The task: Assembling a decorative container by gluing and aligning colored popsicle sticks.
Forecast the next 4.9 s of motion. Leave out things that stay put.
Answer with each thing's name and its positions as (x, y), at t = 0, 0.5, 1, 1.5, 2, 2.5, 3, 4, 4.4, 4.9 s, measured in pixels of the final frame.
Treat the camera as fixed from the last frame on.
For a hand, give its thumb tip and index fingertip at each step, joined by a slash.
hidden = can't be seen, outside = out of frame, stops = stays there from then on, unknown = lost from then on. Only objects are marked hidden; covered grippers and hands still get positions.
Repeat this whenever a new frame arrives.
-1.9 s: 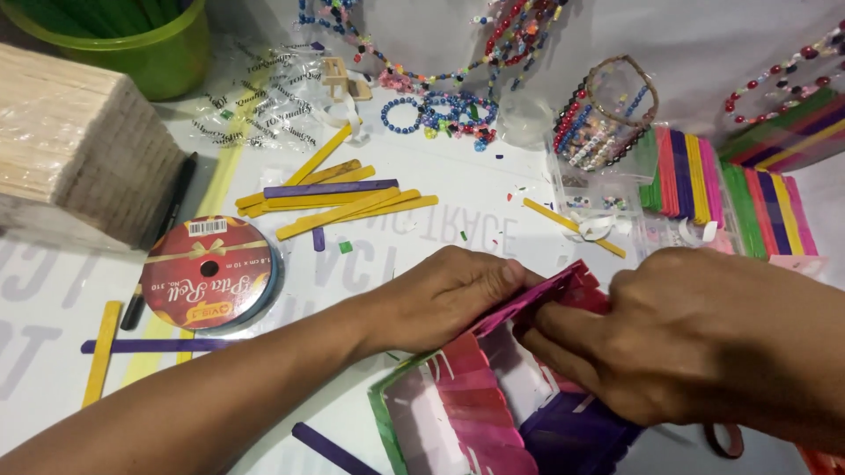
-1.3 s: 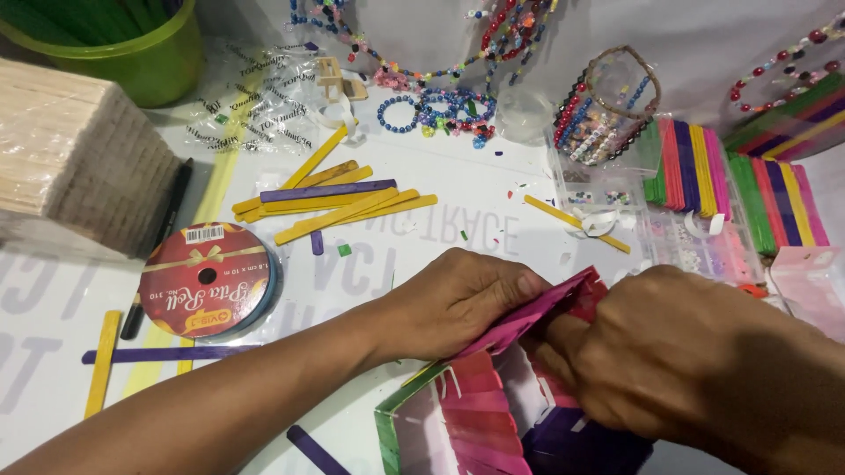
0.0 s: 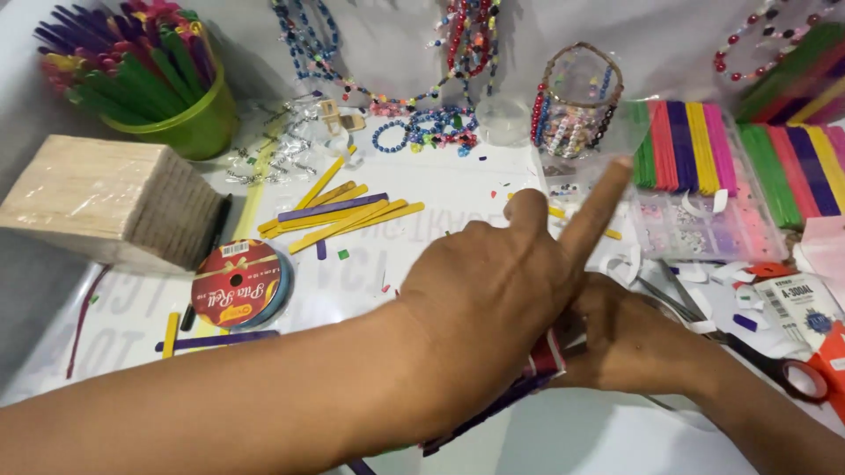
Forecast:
colored popsicle stick container: (522, 376) (465, 363) (461, 366) (462, 363) (451, 351) (465, 344) (493, 350) (476, 309) (461, 295) (450, 291)
left hand: (525, 291)/(615, 171) (477, 304)/(505, 258) (459, 280)/(465, 283) (473, 287)/(494, 254) (374, 455)/(322, 233) (392, 432)/(346, 247) (396, 431)/(343, 249) (410, 398)/(331, 232) (415, 377)/(327, 220) (416, 374)/(321, 212)
right hand: (537, 384)/(555, 356) (521, 301)/(497, 295) (510, 300)/(494, 293) (525, 298)/(497, 281) (549, 441)/(503, 276) (514, 383)/(501, 313) (564, 266)/(521, 270) (516, 372)/(519, 317) (488, 365)/(501, 285) (494, 364)/(495, 258)

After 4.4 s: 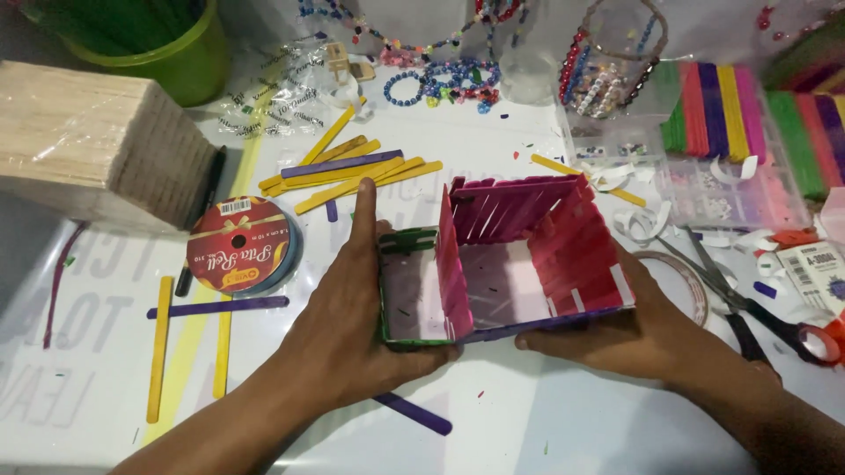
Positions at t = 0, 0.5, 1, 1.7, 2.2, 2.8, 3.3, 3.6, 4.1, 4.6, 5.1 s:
colored popsicle stick container: (499, 267) (489, 262) (488, 255) (503, 247) (498, 253) (487, 252) (448, 226) (436, 219) (431, 216) (449, 213) (445, 211)
left hand: (451, 352)/(358, 181) (452, 349)/(351, 172) (454, 340)/(356, 172) (457, 353)/(361, 183) (450, 367)/(350, 174) (448, 348)/(360, 164) (390, 263)/(309, 140) (359, 277)/(362, 187) (407, 306)/(353, 185) (486, 316)/(349, 192) (483, 318)/(336, 202)
right hand: (524, 339)/(532, 257) (532, 338)/(533, 227) (526, 337)/(530, 227) (529, 333)/(550, 251) (539, 354)/(543, 258) (526, 338)/(524, 238) (553, 356)/(542, 199) (548, 338)/(543, 217) (534, 344)/(518, 238) (528, 335)/(505, 257) (528, 331)/(499, 294)

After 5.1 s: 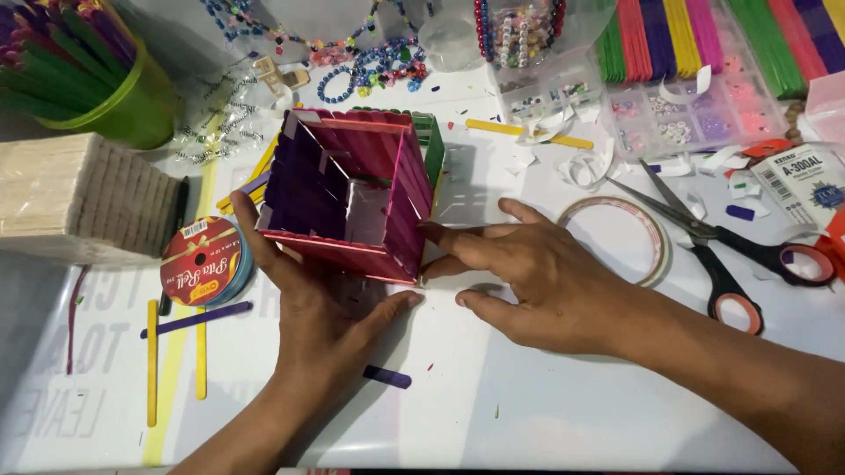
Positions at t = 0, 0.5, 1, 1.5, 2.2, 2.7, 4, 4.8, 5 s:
colored popsicle stick container: (354, 195) (350, 192) (378, 206) (385, 202) (397, 198) (389, 198) (415, 208) stops
left hand: (415, 293)/(236, 206) (410, 280)/(221, 207) (389, 301)/(239, 179) (382, 294)/(245, 162) (374, 306)/(303, 164) (384, 311)/(261, 163) (372, 301)/(278, 172) (380, 306)/(285, 170) (391, 302)/(305, 169)
right hand: (470, 299)/(432, 267) (472, 303)/(423, 248) (504, 219)/(502, 120) (497, 253)/(491, 168) (489, 251)/(484, 180) (495, 255)/(492, 171) (483, 205)/(466, 156) (489, 309)/(499, 147) (472, 304)/(470, 152)

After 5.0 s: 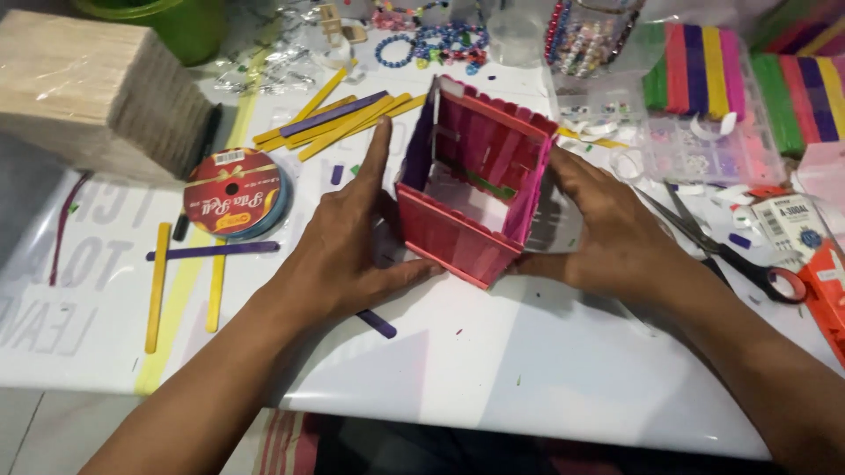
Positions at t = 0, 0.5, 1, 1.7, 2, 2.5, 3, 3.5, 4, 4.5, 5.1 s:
left hand: (434, 265)/(382, 118) (427, 262)/(334, 64) (439, 275)/(388, 62) (449, 277)/(445, 198) (450, 277)/(452, 222) (447, 297)/(459, 228) (247, 97)/(259, 84) (260, 226)/(251, 211) (291, 122)/(300, 124) (279, 114)/(270, 129) (264, 120)/(271, 119)
right hand: (507, 281)/(529, 140) (529, 275)/(563, 123) (532, 286)/(564, 126) (509, 268)/(543, 131) (514, 245)/(539, 126) (535, 227)/(547, 122) (661, 128)/(685, 87) (734, 250)/(735, 199) (708, 318)/(697, 280) (687, 329)/(682, 302) (654, 335)/(644, 303)

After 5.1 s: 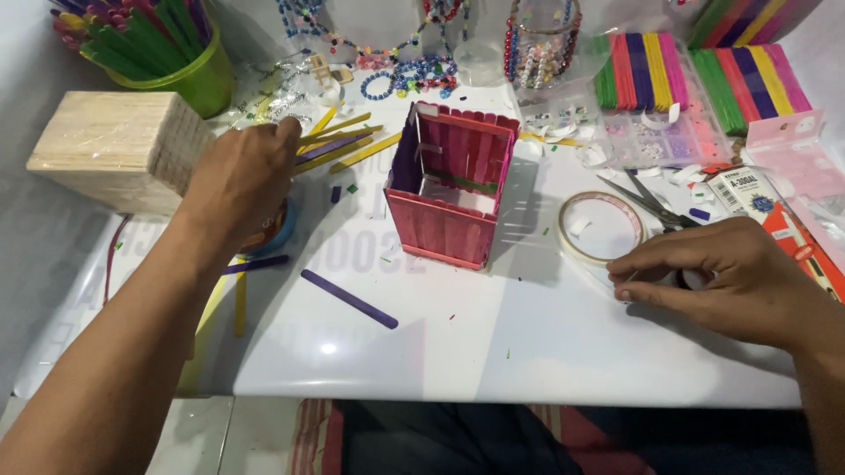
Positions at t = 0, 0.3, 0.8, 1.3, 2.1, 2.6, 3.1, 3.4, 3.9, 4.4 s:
yellow popsicle stick: hidden (324, 149) (331, 153) (366, 191) (440, 271) (453, 268) (453, 268) (521, 293) (619, 148) (641, 128)
left hand: (272, 153)/(279, 151) (269, 142)/(285, 138) (276, 167)/(296, 156) (218, 248)/(238, 235) (393, 274)/(386, 242) (405, 261)/(398, 241) (402, 255)/(398, 242) (366, 225)/(349, 179) (491, 264)/(370, 145) (374, 124)/(479, 93)
right hand: (626, 300)/(613, 272) (624, 301)/(608, 272) (614, 298)/(600, 267) (602, 291)/(598, 261) (491, 294)/(498, 295) (503, 297)/(507, 295) (506, 292)/(508, 292) (581, 301)/(590, 302) (672, 195)/(684, 186) (686, 175)/(699, 177)

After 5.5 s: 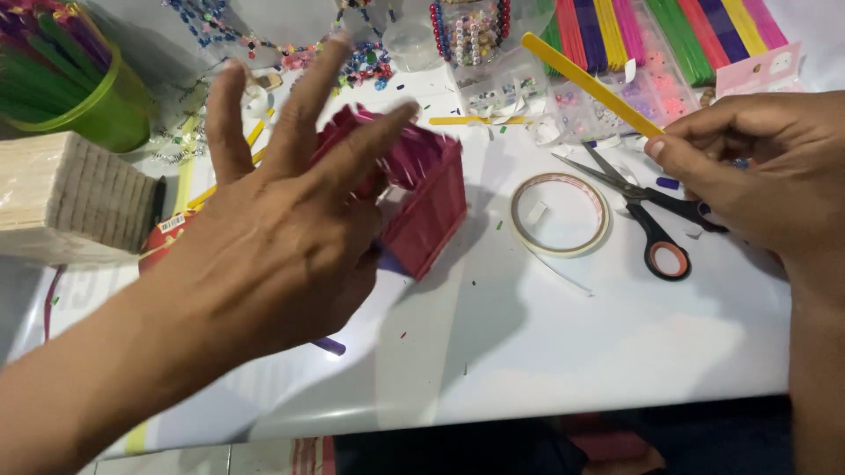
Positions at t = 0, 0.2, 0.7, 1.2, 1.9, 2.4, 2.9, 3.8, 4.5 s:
colored popsicle stick container: (396, 191) (380, 180) (373, 182) (344, 203) (341, 201) (351, 191) (355, 181) stops
yellow popsicle stick: (594, 87) (594, 90) (604, 174) (408, 302) (390, 269) (402, 264) (404, 257) (392, 255) (395, 254)
left hand: (364, 233)/(389, 200) (389, 235)/(351, 242) (426, 240)/(400, 191) (313, 373)/(174, 228) (343, 293)/(303, 246) (354, 287)/(332, 273) (352, 272)/(331, 242) (351, 272)/(327, 279) (351, 267)/(328, 275)
right hand: (648, 138)/(659, 135) (648, 136)/(657, 138) (676, 189)/(677, 191) (472, 286)/(469, 286) (444, 257)/(446, 246) (448, 247)/(444, 234) (456, 242)/(433, 234) (442, 239)/(440, 231) (442, 240)/(443, 235)

